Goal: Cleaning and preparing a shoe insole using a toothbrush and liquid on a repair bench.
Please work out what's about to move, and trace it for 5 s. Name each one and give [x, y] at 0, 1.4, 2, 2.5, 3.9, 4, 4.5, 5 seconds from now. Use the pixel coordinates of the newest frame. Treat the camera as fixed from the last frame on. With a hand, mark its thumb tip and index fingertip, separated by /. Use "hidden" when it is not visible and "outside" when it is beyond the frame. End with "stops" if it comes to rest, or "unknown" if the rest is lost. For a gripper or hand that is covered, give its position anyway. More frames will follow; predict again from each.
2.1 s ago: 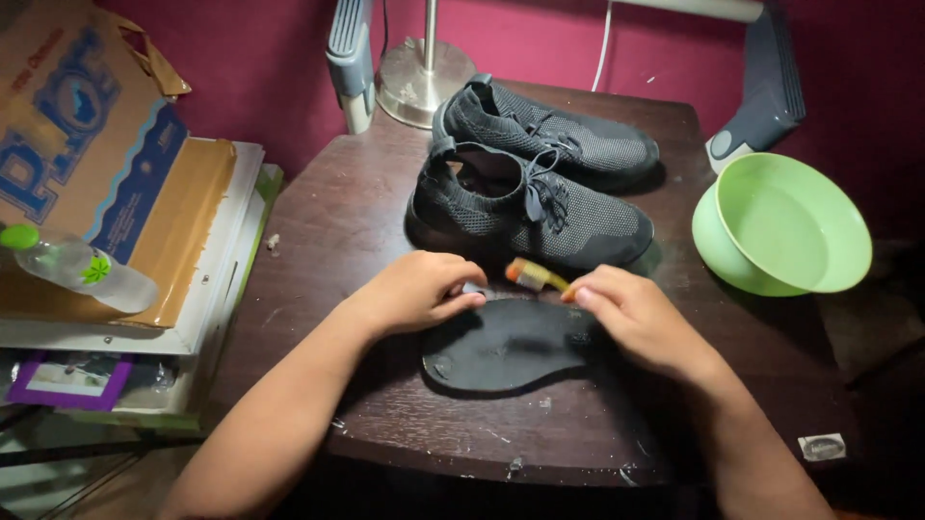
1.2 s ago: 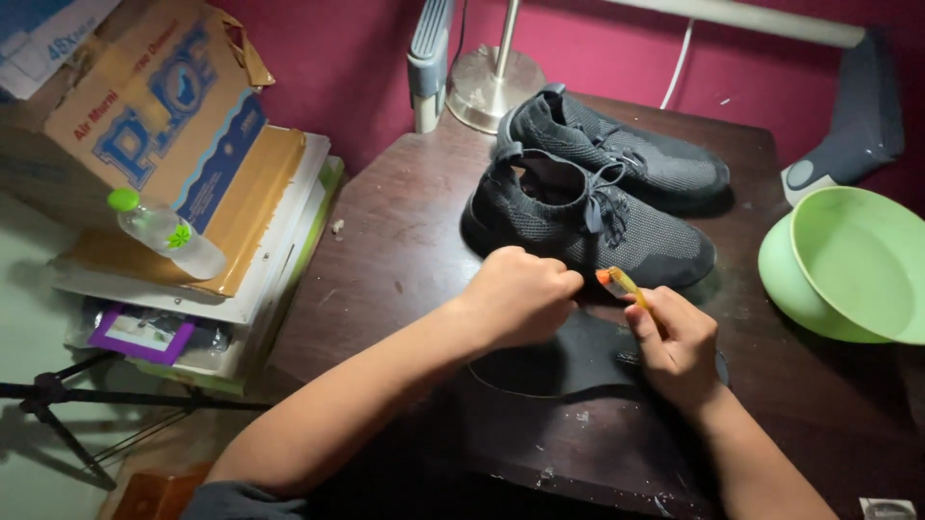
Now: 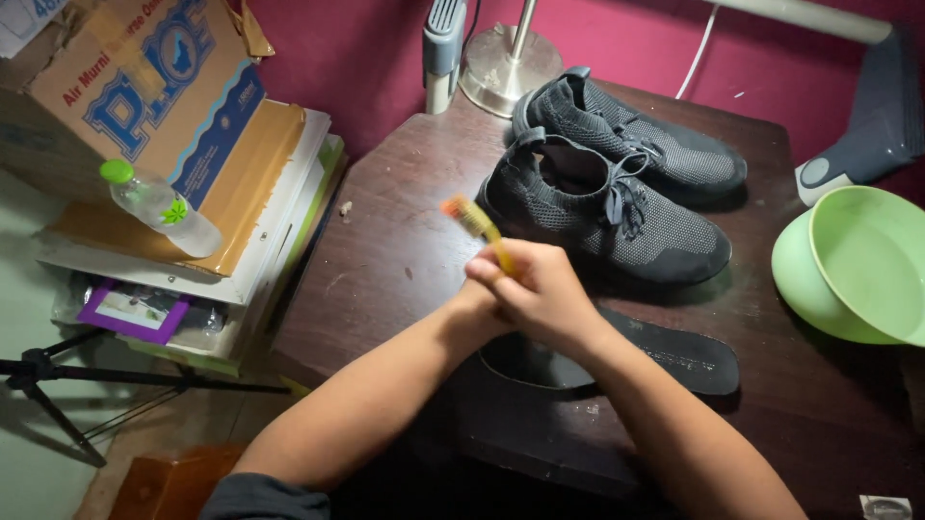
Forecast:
yellow toothbrush with orange tip: [503, 256] [731, 339] [650, 332] [619, 330] [742, 333] [684, 324] [681, 328] [685, 339]
black shoe insole: [614, 351] [613, 350] [614, 356] [610, 358] [602, 341] [597, 338] [589, 344] [579, 348]
left hand: [465, 244]/[497, 249] [531, 374]/[559, 303] [527, 369]/[558, 304] [517, 341]/[533, 308] [532, 313]/[526, 307] [536, 315]/[529, 304] [551, 317]/[564, 307] [544, 313]/[552, 307]
right hand: [483, 260]/[480, 271] [689, 333]/[681, 325] [632, 326]/[625, 316] [609, 332]/[598, 319] [722, 337]/[713, 325] [669, 331]/[657, 313] [675, 336]/[662, 309] [687, 349]/[661, 328]

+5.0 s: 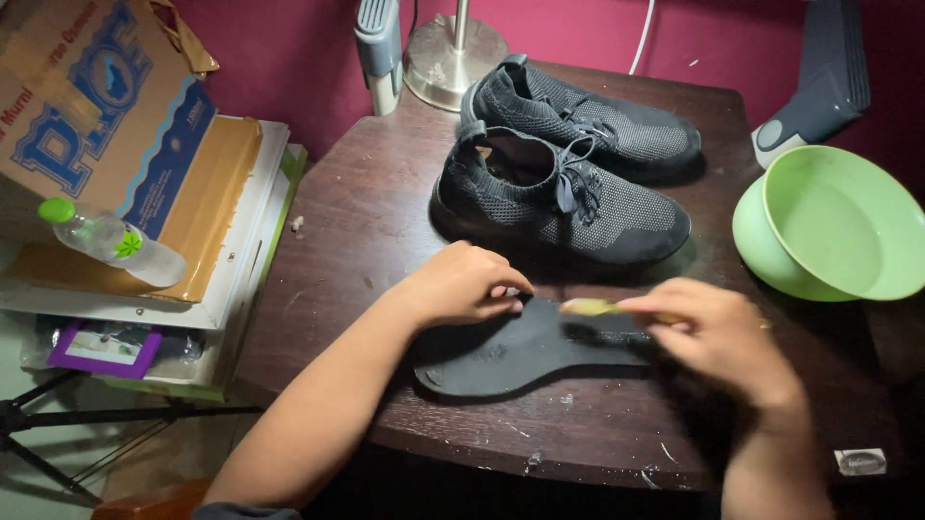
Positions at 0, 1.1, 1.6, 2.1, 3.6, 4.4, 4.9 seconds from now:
yellow toothbrush with orange tip: [658, 315] [681, 322] [685, 325] [686, 330] [666, 322] [724, 300] [708, 306]
right hand: [660, 325]/[633, 306] [664, 332]/[648, 318] [672, 334]/[649, 323] [672, 337]/[652, 328] [651, 326]/[630, 316] [706, 306]/[693, 291] [683, 309]/[669, 294]

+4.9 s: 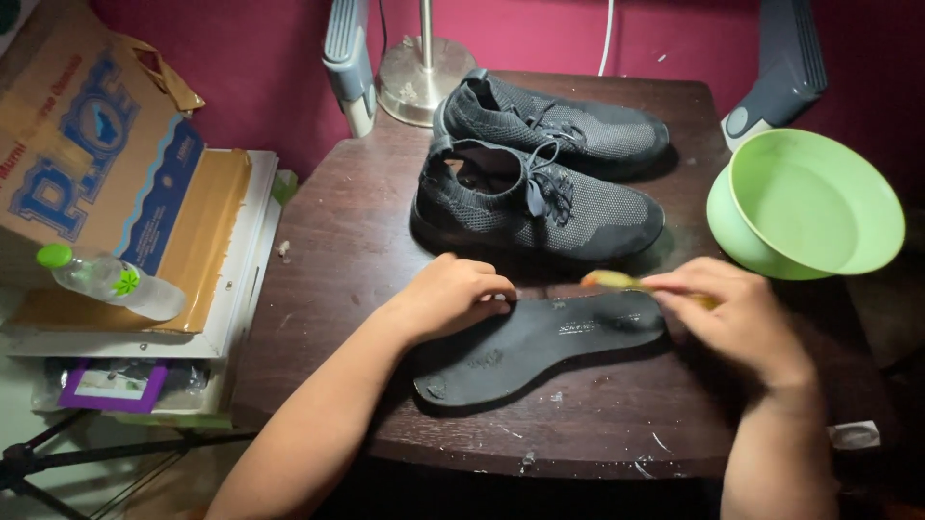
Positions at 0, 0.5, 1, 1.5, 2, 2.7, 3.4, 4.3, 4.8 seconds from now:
yellow toothbrush with orange tip: [682, 295] [657, 298] [687, 291] [682, 295] [722, 299] [644, 329] [729, 313] [700, 303] [671, 295]
black shoe insole: [536, 335] [534, 334] [537, 336] [535, 337] [536, 337] [531, 338] [535, 340] [520, 358] [525, 359]
left hand: [508, 305]/[510, 301] [507, 305]/[509, 301] [506, 306]/[509, 302] [505, 305]/[507, 302] [501, 302]/[497, 302] [499, 302]/[496, 302] [495, 305]/[493, 305] [537, 385]/[541, 340] [539, 392]/[539, 341]
right hand: [659, 300]/[645, 286] [648, 306]/[626, 289] [672, 300]/[650, 287] [670, 309]/[646, 293] [702, 313]/[687, 300] [637, 338]/[613, 328] [705, 312]/[691, 301] [660, 302]/[648, 291] [649, 298]/[634, 283]

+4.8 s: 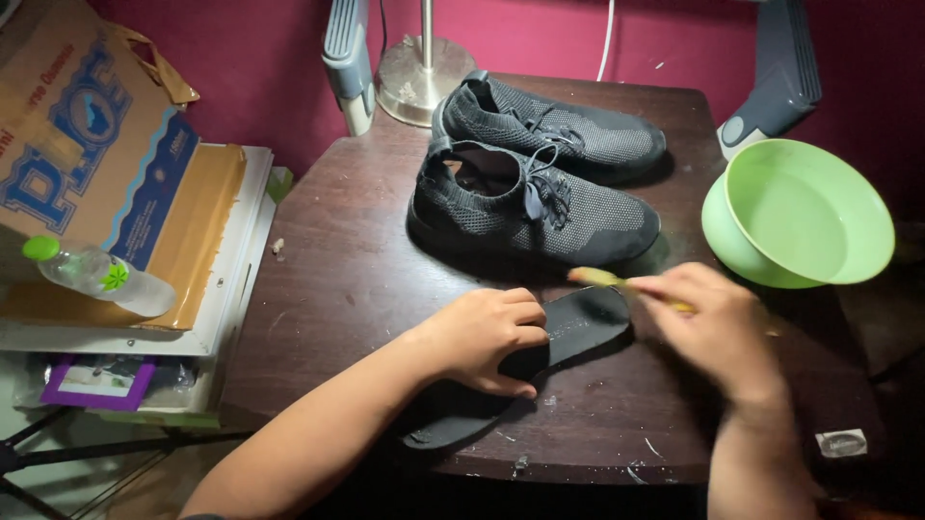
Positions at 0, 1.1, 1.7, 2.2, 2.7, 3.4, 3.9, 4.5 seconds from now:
yellow toothbrush with orange tip: [666, 300] [693, 309] [669, 308] [648, 332] [659, 332] [702, 309] [673, 314] [714, 310]
left hand: [534, 395]/[535, 345] [531, 391]/[537, 340] [531, 391]/[536, 341] [530, 392]/[533, 342] [529, 393]/[533, 343] [529, 390]/[531, 357] [535, 376]/[541, 359] [534, 378]/[540, 358]
right hand: [644, 303]/[630, 288] [665, 311]/[654, 304] [647, 311]/[636, 301] [639, 332]/[620, 325] [641, 339]/[624, 333] [677, 316]/[666, 309] [655, 319]/[640, 304] [681, 313]/[670, 303]

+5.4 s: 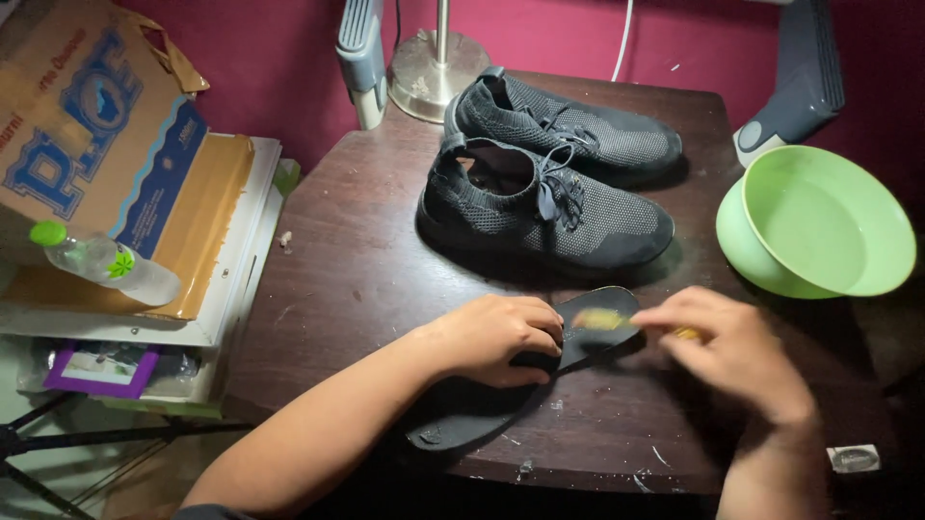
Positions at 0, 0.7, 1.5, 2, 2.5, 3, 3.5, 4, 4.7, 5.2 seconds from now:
yellow toothbrush with orange tip: [673, 329] [732, 324] [694, 315] [701, 299] [690, 303] [673, 308] [647, 320] [641, 321] [711, 314] [717, 314]
left hand: [545, 380]/[552, 359] [546, 380]/[550, 359] [546, 379]/[551, 357] [545, 379]/[552, 358] [546, 380]/[551, 358] [546, 380]/[550, 358] [547, 379]/[553, 358] [542, 375]/[514, 358] stops
right hand: [659, 332]/[639, 320] [697, 331]/[683, 318] [663, 312]/[653, 300] [682, 303]/[669, 288] [673, 306]/[657, 286] [665, 311]/[646, 294] [639, 321]/[618, 303] [628, 325]/[606, 306] [683, 312]/[672, 300] [682, 311]/[669, 297]

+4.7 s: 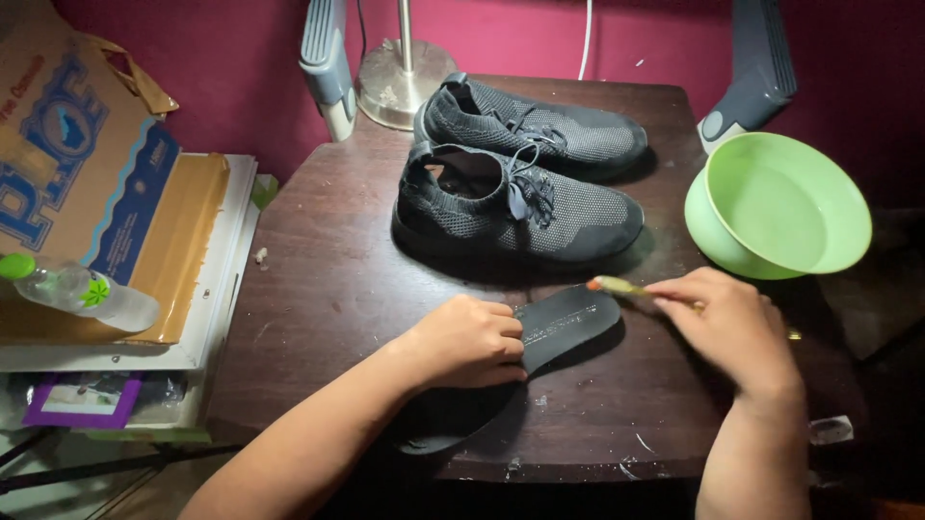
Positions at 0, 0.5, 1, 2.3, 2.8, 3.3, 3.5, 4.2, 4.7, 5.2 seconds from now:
yellow toothbrush with orange tip: [685, 303] [690, 304] [676, 305] [607, 322] [609, 320] [621, 318] [693, 304] [647, 332] [646, 331] [710, 321]
left hand: [522, 371]/[503, 357] [523, 374]/[502, 357] [525, 373]/[502, 355] [526, 372]/[501, 357] [525, 372]/[502, 357] [527, 374]/[529, 353] stops
right hand: [659, 303]/[647, 293] [657, 303]/[644, 289] [644, 310]/[625, 293] [598, 330]/[573, 311] [607, 329]/[579, 312] [614, 322]/[592, 307] [663, 303]/[652, 292] [636, 330]/[618, 321] [638, 338]/[618, 327] [681, 324]/[669, 317]

